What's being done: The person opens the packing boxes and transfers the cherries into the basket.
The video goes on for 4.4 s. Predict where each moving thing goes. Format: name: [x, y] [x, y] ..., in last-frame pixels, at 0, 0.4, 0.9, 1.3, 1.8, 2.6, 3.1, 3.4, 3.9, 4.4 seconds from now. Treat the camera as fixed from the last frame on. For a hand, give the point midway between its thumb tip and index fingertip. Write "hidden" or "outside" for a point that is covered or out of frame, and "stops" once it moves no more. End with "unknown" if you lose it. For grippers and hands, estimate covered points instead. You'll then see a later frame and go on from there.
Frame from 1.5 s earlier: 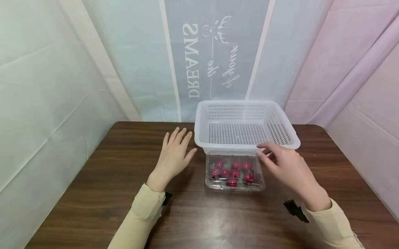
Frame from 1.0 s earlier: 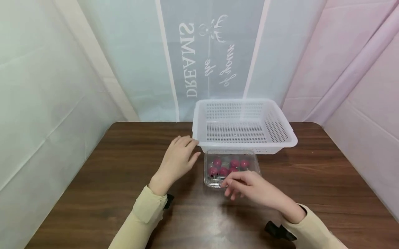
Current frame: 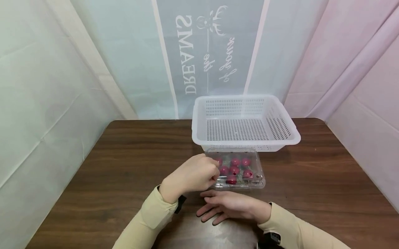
left hand: [213, 181] [216, 180] [214, 185] [214, 185] [216, 178] [219, 177] [220, 177] [220, 179] [221, 183] [223, 182]
right hand: [206, 199] [207, 193] [212, 190] stops

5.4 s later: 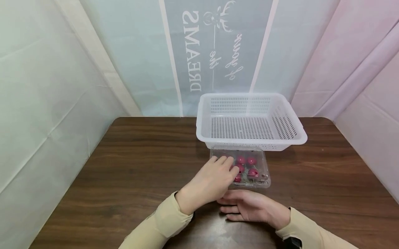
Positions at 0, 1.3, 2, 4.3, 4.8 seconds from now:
left hand: [233, 177] [268, 186] [275, 187] [276, 183] [278, 181]
right hand: [225, 197] [267, 202] [275, 190] unknown

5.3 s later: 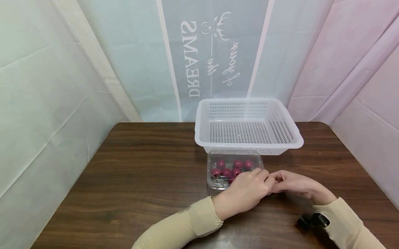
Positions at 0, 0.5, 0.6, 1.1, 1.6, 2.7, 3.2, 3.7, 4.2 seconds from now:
clear plastic clamshell box: [236, 169] [236, 169] [236, 169] [240, 172] [244, 179] [244, 185] [242, 188] [237, 188] [230, 187]
red cherry: [227, 173] hidden hidden hidden hidden [240, 194] [242, 198] stops
left hand: [273, 186] [263, 182] [260, 180] [258, 173] [259, 164] [248, 155] [237, 154] [217, 150] [202, 152]
right hand: [273, 192] [270, 189] [271, 188] [276, 189] [283, 190] [286, 187] [284, 185] [278, 179] [273, 174]

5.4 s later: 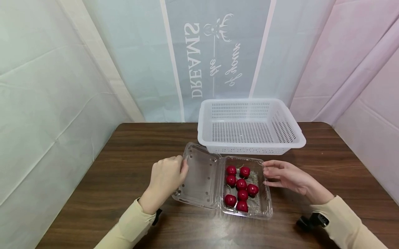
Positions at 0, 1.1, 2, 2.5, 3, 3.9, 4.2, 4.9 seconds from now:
red cherry: [243, 195] [241, 187] stops
left hand: [183, 167] [184, 170] [190, 173] [191, 171] [192, 167] [226, 168] [228, 171] [228, 171]
right hand: [269, 169] [268, 164] [269, 163] [268, 163] [271, 162] [276, 161] [271, 163] [255, 165]

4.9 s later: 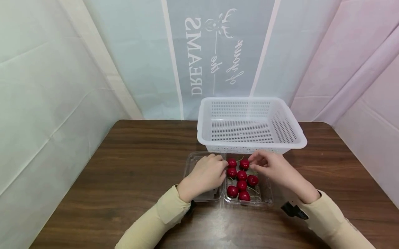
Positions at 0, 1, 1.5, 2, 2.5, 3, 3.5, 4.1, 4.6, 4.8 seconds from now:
red cherry: [242, 185] [240, 184] [239, 184] [240, 185] [241, 184] [244, 182] [248, 173] [252, 154] [251, 142] [251, 137]
right hand: [255, 165] [243, 184] [242, 187] [244, 188] [242, 188] [244, 186] [248, 176] [252, 157] [251, 145] [252, 140]

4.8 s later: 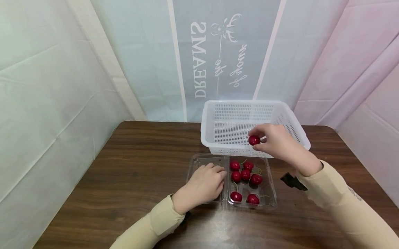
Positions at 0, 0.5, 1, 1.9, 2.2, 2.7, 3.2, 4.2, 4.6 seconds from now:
red cherry: [254, 140] [251, 130] [245, 122] [232, 112] [227, 111] [223, 110] [220, 118] [220, 127] [217, 130]
right hand: [256, 142] [253, 131] [248, 123] [235, 113] [230, 112] [226, 112] [223, 120] [223, 129] [221, 133]

